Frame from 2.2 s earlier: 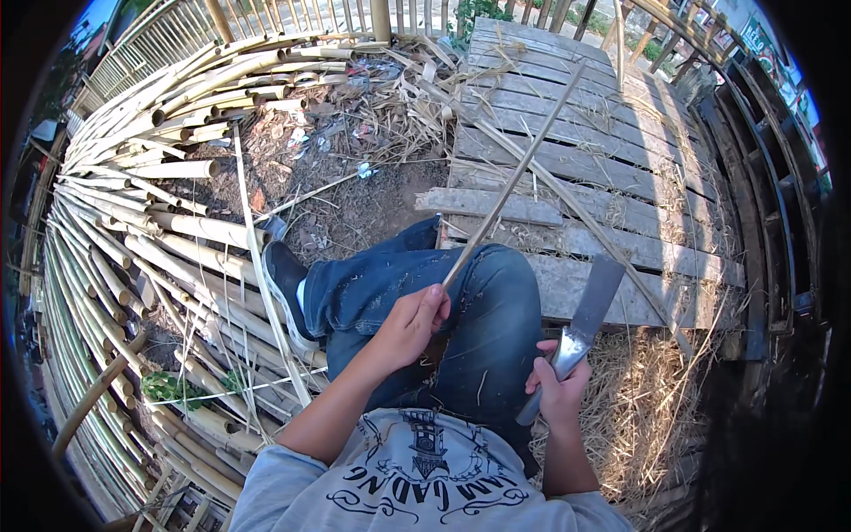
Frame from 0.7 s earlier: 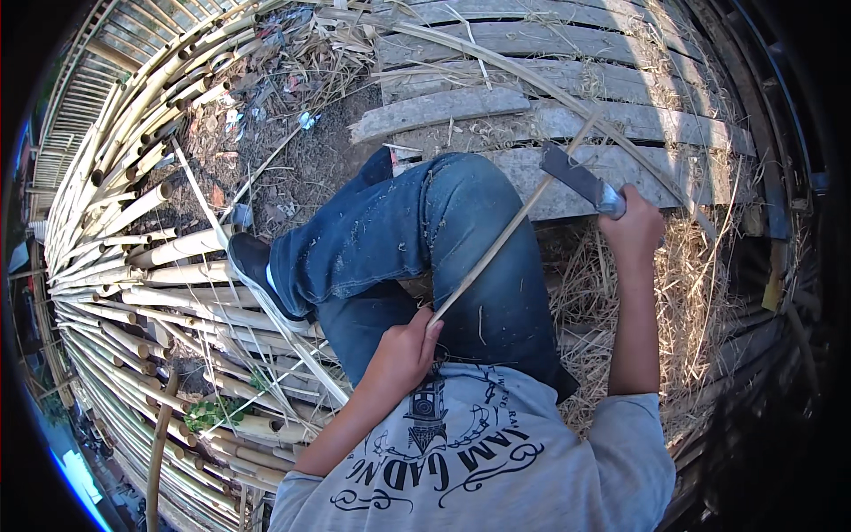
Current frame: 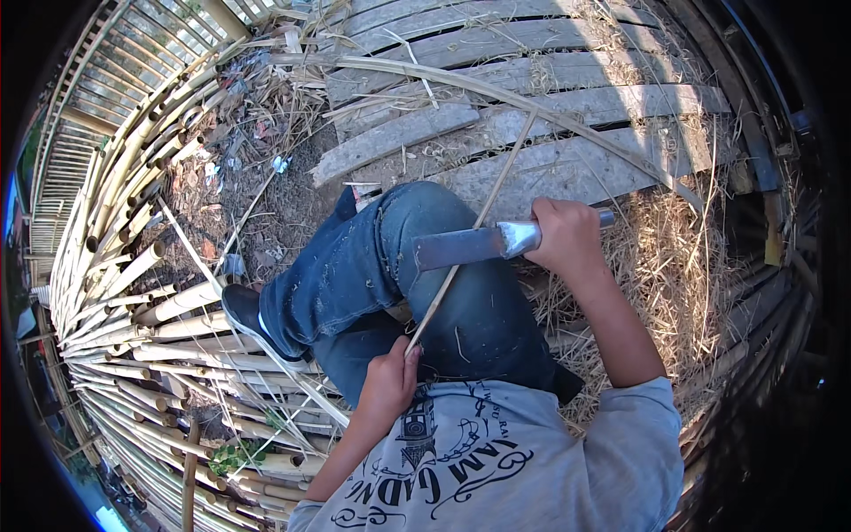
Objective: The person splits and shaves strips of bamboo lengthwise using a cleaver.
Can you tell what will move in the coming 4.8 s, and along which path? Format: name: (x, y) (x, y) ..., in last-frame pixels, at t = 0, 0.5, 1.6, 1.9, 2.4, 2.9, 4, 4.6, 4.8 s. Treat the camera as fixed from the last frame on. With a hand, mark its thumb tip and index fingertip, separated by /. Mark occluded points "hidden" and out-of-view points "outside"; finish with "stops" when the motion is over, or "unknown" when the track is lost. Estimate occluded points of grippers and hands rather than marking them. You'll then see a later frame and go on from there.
steel cleaver: (505, 241) (547, 174) (623, 113) (589, 194) (570, 195) (566, 148) (663, 127) (487, 227) (451, 278)
flat bamboo strip: (472, 234) (475, 230) (481, 241) (484, 235) (481, 229) (475, 244) (474, 267) (337, 177) (215, 235)
left hand: (417, 348)/(412, 356) (421, 348)/(415, 355) (418, 357)/(411, 360) (417, 349)/(410, 355) (416, 343)/(413, 360) (413, 349)/(410, 366) (415, 371)/(410, 391) (361, 286)/(389, 313) (292, 273)/(338, 273)
right hand: (528, 236)/(538, 221) (568, 179)/(578, 166) (620, 147)/(632, 149) (572, 213)/(581, 219) (560, 211)/(553, 229) (563, 172)/(597, 180) (651, 149)/(660, 176) (456, 281)/(483, 279) (428, 326)/(448, 313)

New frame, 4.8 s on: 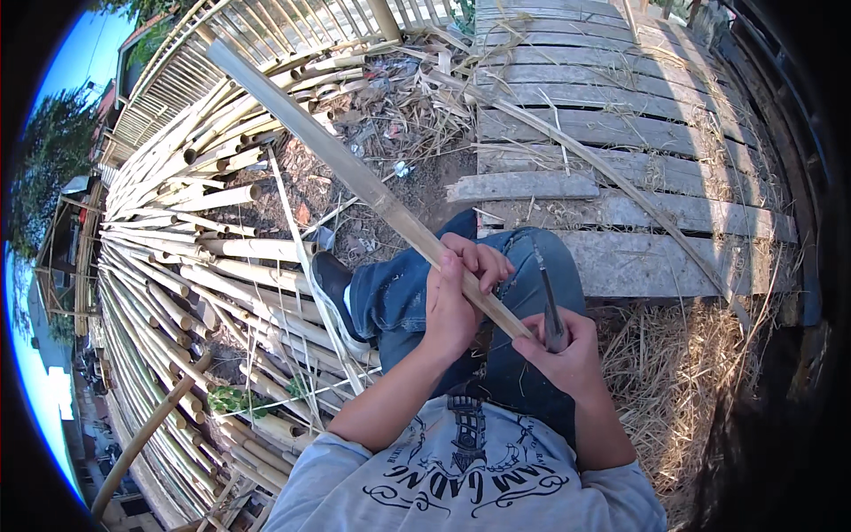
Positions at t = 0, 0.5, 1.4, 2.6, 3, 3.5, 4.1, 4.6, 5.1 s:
steel cleaver: (551, 309) (613, 298) (609, 315) (574, 307) (567, 334) (569, 324) (559, 335) (559, 336) (599, 279)
flat bamboo strip: (379, 197) (479, 295) (586, 266) (558, 287) (579, 263) (583, 257) stops
left hand: (450, 253)/(478, 269) (440, 327)/(434, 318) (522, 339)/(508, 344) (470, 378)/(467, 400) (514, 346)/(509, 372) (515, 346)/(511, 371) (508, 346)/(503, 372) unknown
right hand: (519, 341)/(537, 337) (571, 351)/(595, 342) (616, 327)/(628, 329) (588, 320)/(595, 315) (591, 336)/(600, 325) (582, 343)/(594, 330) (591, 319)/(602, 307) (599, 308)/(609, 299) (617, 290)/(626, 281)

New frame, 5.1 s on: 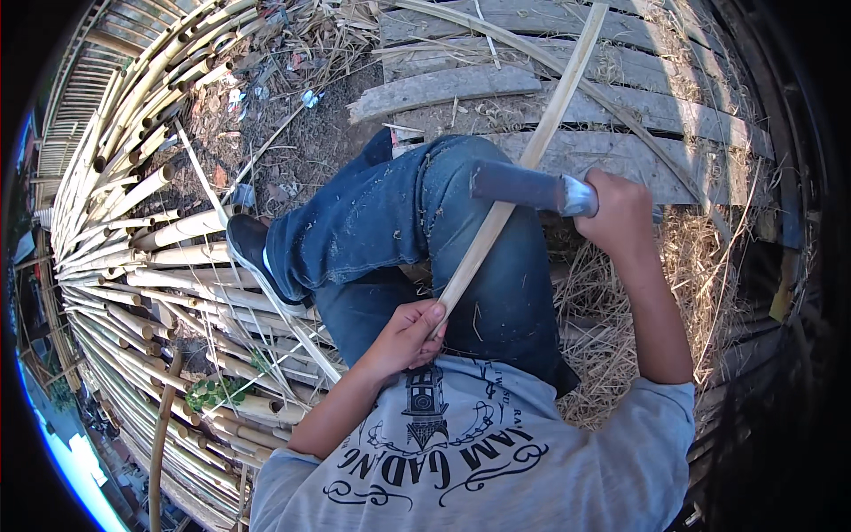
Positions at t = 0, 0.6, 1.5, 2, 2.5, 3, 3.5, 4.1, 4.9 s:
steel cleaver: (553, 193) (612, 130) (589, 207) (611, 133) (582, 147) (585, 147) (518, 249) (610, 204) (600, 204)
flat bamboo strip: (525, 165) (502, 200) (491, 222) (492, 225) (488, 222) (488, 224) (496, 232) (503, 227) (513, 226)
left hand: (438, 302)/(439, 332) (404, 330)/(402, 356) (382, 351)/(382, 379) (389, 354)/(381, 381) (387, 352)/(377, 377) (383, 353)/(372, 378) (389, 347)/(380, 374) (395, 349)/(390, 371) (400, 341)/(395, 343)
right hand: (579, 205)/(588, 194) (609, 162)/(618, 161) (570, 235)/(593, 238) (595, 155)/(625, 166) (569, 172)/(603, 168) (577, 165)/(607, 174) (506, 278)/(555, 238) (597, 229)/(626, 221) (581, 229)/(627, 220)

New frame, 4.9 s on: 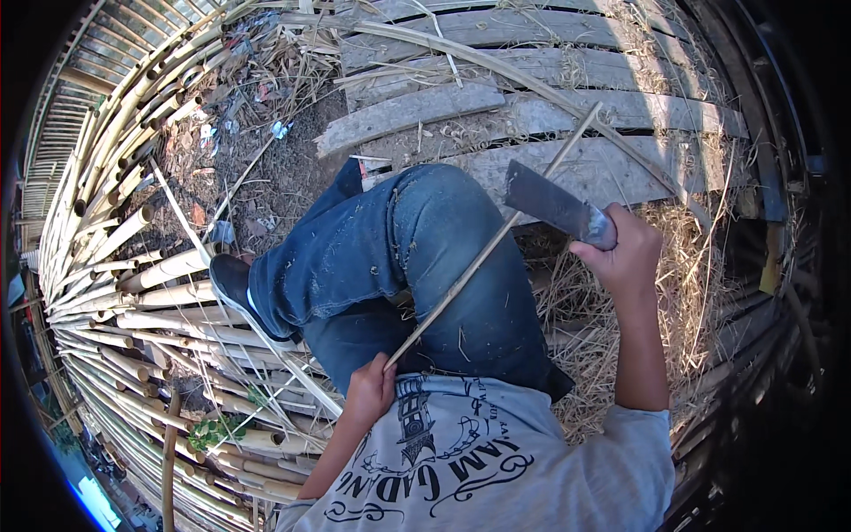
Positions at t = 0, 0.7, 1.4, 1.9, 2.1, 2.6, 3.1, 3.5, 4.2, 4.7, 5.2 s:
steel cleaver: (577, 217) (499, 277) (521, 259) (490, 280) (532, 207) (507, 249) (695, 146) (502, 240) (517, 229) (547, 166) (522, 201)
flat bamboo strip: (493, 242) (492, 244) (493, 235) (480, 229) (475, 237) (478, 228) (484, 234) (480, 222) (469, 232) (465, 222) (456, 228)
left hand: (392, 365)/(388, 368) (380, 366)/(375, 361) (385, 366)/(380, 364) (387, 362)/(381, 383) (387, 359)/(377, 384) (389, 356)/(379, 384) (392, 355)/(378, 382) stops
right hand: (559, 245)/(606, 229) (497, 303)/(550, 274) (522, 275)/(571, 249) (496, 300)/(541, 267) (509, 247)/(558, 222) (498, 273)/(550, 233) (668, 146)/(657, 171) (501, 251)/(551, 215) (505, 258)/(546, 221) (525, 207)/(573, 179) (527, 205)/(571, 169)

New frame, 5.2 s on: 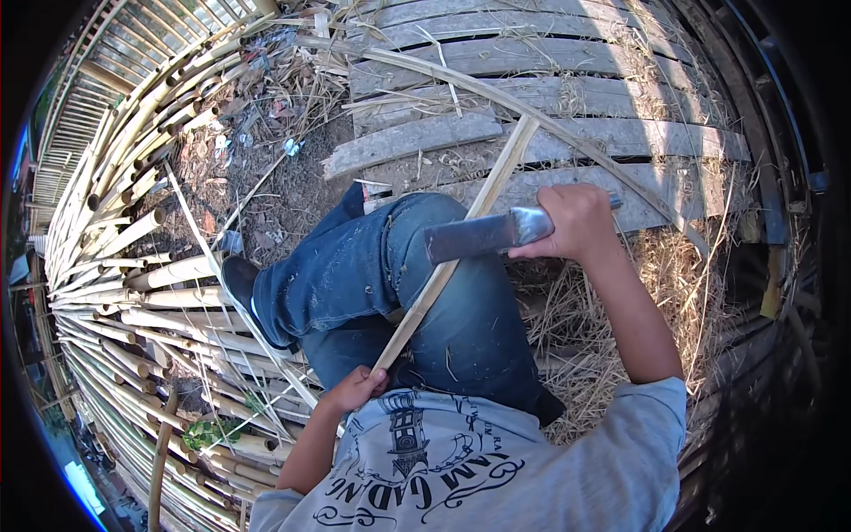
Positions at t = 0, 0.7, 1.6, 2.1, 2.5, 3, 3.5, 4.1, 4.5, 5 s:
steel cleaver: (512, 230) (584, 220) (469, 280) (476, 269) (480, 260) (494, 261) (478, 288) stops
flat bamboo strip: (453, 253) (473, 251) (457, 245) (436, 281) (425, 294) (417, 308) (458, 286) (441, 303) (453, 266) (438, 286)
left hand: (383, 368)/(371, 391) (386, 366)/(371, 390) (388, 373)/(381, 400) (366, 407)/(363, 428) (355, 421)/(355, 441) (353, 417)/(357, 436) (368, 383)/(359, 403) (354, 410)/(355, 422) (365, 391)/(366, 407) (356, 398)/(358, 418)
right hand: (515, 234)/(561, 200) (576, 233)/(571, 243) (457, 306)/(504, 281) (460, 294)/(504, 273) (467, 282)/(506, 268) (475, 285)/(512, 264) (465, 315)/(509, 292) (461, 306)/(506, 289) (465, 313)/(509, 290) (464, 316)/(509, 290)

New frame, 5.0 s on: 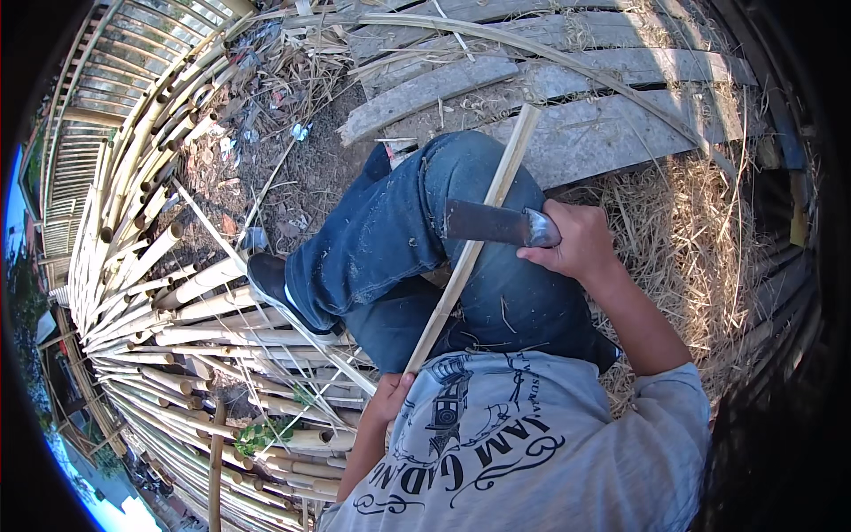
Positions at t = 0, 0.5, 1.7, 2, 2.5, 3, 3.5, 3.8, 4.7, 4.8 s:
steel cleaver: (520, 227) (534, 213) (534, 198) (566, 185) (546, 192) (553, 179) (506, 243) (538, 192) (560, 184) (588, 161)
flat bamboo strip: (476, 239) (480, 269) (445, 269) (445, 259) (443, 262) (453, 272) (458, 276) (458, 280) (466, 280) (467, 280)
right hand: (514, 259)/(554, 226) (519, 246)/(554, 219) (524, 223)/(548, 198) (553, 219)/(567, 201) (549, 215)/(544, 230) (542, 221)/(544, 228) (521, 275)/(522, 269) (540, 230)/(543, 236) (551, 221)/(552, 226) (564, 203)/(562, 208)

